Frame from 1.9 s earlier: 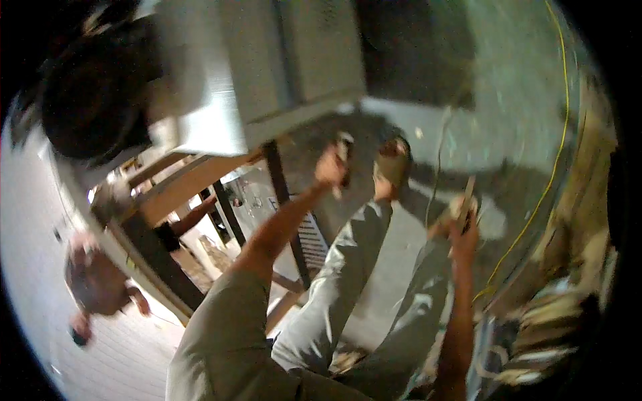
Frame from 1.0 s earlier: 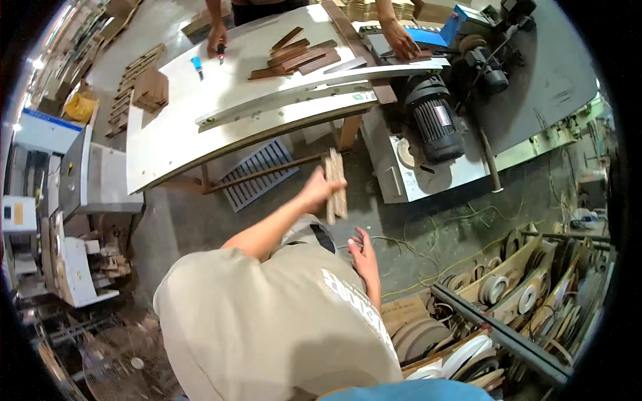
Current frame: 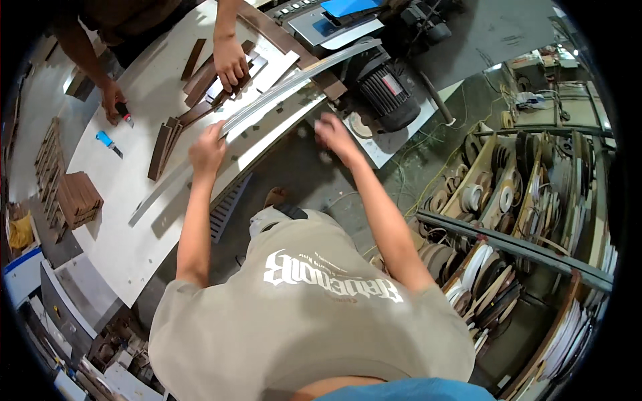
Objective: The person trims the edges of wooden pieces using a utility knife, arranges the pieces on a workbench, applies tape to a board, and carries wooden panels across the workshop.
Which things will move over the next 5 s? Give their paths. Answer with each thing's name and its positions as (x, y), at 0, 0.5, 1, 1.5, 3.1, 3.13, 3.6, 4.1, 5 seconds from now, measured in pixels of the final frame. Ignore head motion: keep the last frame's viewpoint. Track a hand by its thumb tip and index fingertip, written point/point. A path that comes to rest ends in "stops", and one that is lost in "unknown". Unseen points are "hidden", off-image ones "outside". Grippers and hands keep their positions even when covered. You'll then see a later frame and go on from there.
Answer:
long aluminium spirit level: (244, 118) (221, 164) (213, 175) (215, 177) (269, 190) stops
left hand: (224, 139)/(223, 123) (186, 207)/(185, 190) (187, 214)/(172, 203) (191, 219)/(177, 206) (327, 88)/(340, 82) (330, 69)/(343, 62) (383, 188)/(393, 180) outside (284, 117)/(296, 116)
right hand: (316, 127)/(320, 120) (278, 125)/(293, 117) (259, 140)/(279, 129) (265, 143)/(293, 125) (311, 227)/(319, 214) (317, 230)/(326, 219) (247, 311)/(242, 311) (333, 290)/(331, 287) (330, 281)/(331, 278)

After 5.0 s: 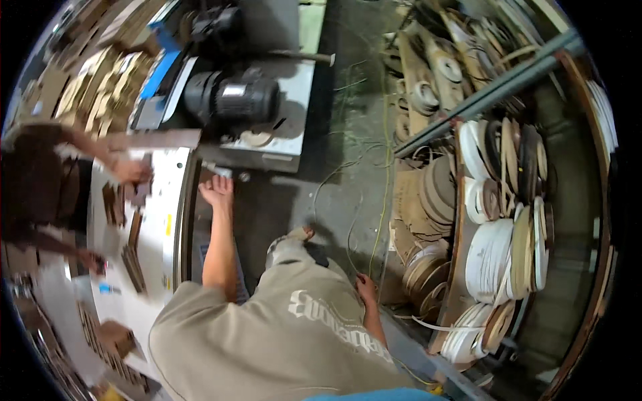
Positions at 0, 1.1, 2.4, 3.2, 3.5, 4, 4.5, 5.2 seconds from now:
left hand: (201, 183)/(211, 174) (359, 291)/(368, 293) (255, 381)/(249, 381) outside outside outside outside outside
right hand: (356, 279)/(357, 275) (280, 308)/(276, 308) (185, 358)/(184, 359) (190, 345)/(187, 340) (195, 343)/(196, 338) outside outside outside

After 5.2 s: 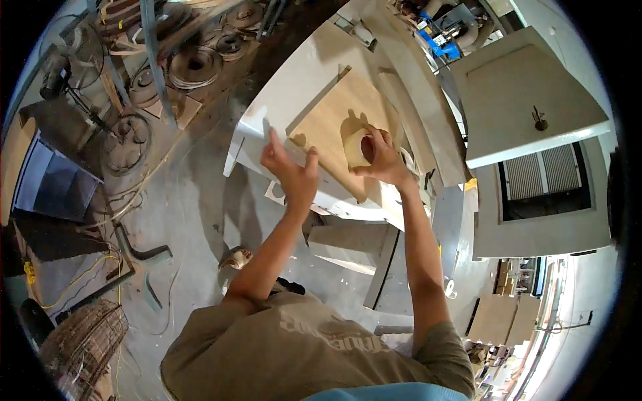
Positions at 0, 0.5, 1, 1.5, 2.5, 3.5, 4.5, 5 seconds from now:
yellowish tape roll with red core: (362, 148) (359, 153) (388, 148) (368, 133) (381, 155) (375, 151) stops
light wooden board: (341, 130) (345, 130) (334, 134) (360, 135) stops
dark brown rectangular panel: hidden hidden hidden hidden (404, 4) (415, 77) (402, 74) (391, 60)
left hand: (313, 149)/(278, 135) (308, 166)/(294, 156) (289, 154)/(272, 145) (291, 185)/(293, 165) (237, 60)/(257, 55) (418, 58)/(421, 55) (396, 62)/(421, 90) (389, 53)/(418, 76)
right hand: (356, 169)/(370, 126) (349, 176)/(366, 135) (369, 161)/(391, 133) (360, 147)/(381, 128) (365, 172)/(394, 155) (329, 78)/(368, 92) (285, 35)/(315, 46) (297, 32)/(306, 44)

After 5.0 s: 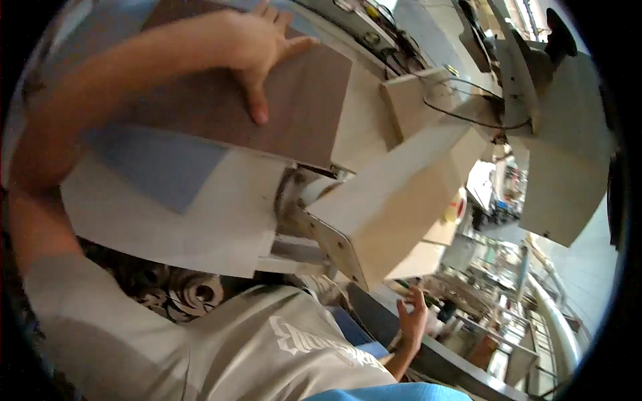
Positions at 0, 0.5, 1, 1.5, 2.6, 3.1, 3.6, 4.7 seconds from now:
dark brown rectangular panel: (241, 90) (222, 113) (98, 99) (458, 312) (442, 229) (454, 232) (467, 227) (475, 208)
left hand: (243, 111)/(310, 36) (249, 115)/(277, 33) unknown
right hand: (398, 304)/(407, 290) (253, 239)/(232, 212) (257, 330)/(243, 326) (430, 335)/(453, 307) (448, 236)/(443, 237) (458, 240)/(455, 240) (472, 235)/(469, 234) (481, 215)/(478, 216)

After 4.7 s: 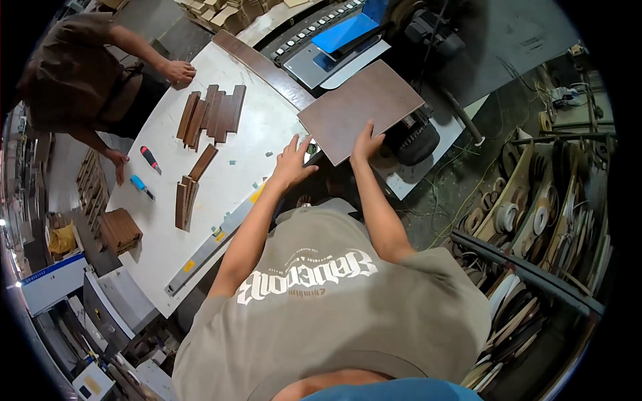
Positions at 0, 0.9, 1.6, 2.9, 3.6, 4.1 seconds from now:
dark brown rectangular panel: (360, 111) (361, 114) (376, 96) (345, 120) stops
left hand: (316, 170)/(310, 136) (292, 223)/(285, 218) (306, 278)/(306, 276) (277, 301)/(277, 300) (248, 296)/(251, 299) (224, 328)/(230, 331)
right hand: (370, 122)/(376, 126) (342, 206)/(341, 208) (384, 105)/(379, 105) (290, 252)/(293, 244) (274, 252)/(278, 261) (230, 153)/(227, 162)

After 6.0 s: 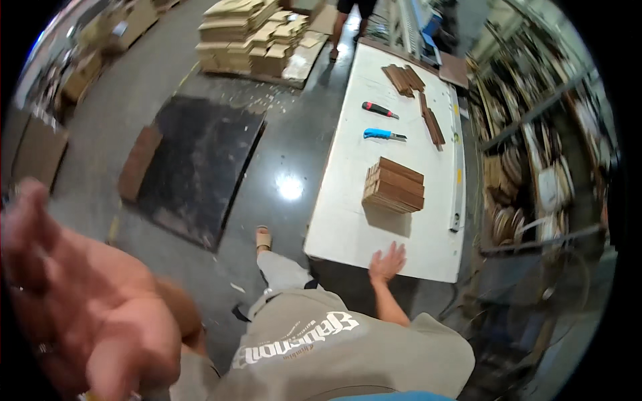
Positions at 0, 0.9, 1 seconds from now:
right hand: (379, 253)/(396, 243) (360, 157)/(369, 155) (369, 144)/(379, 143)

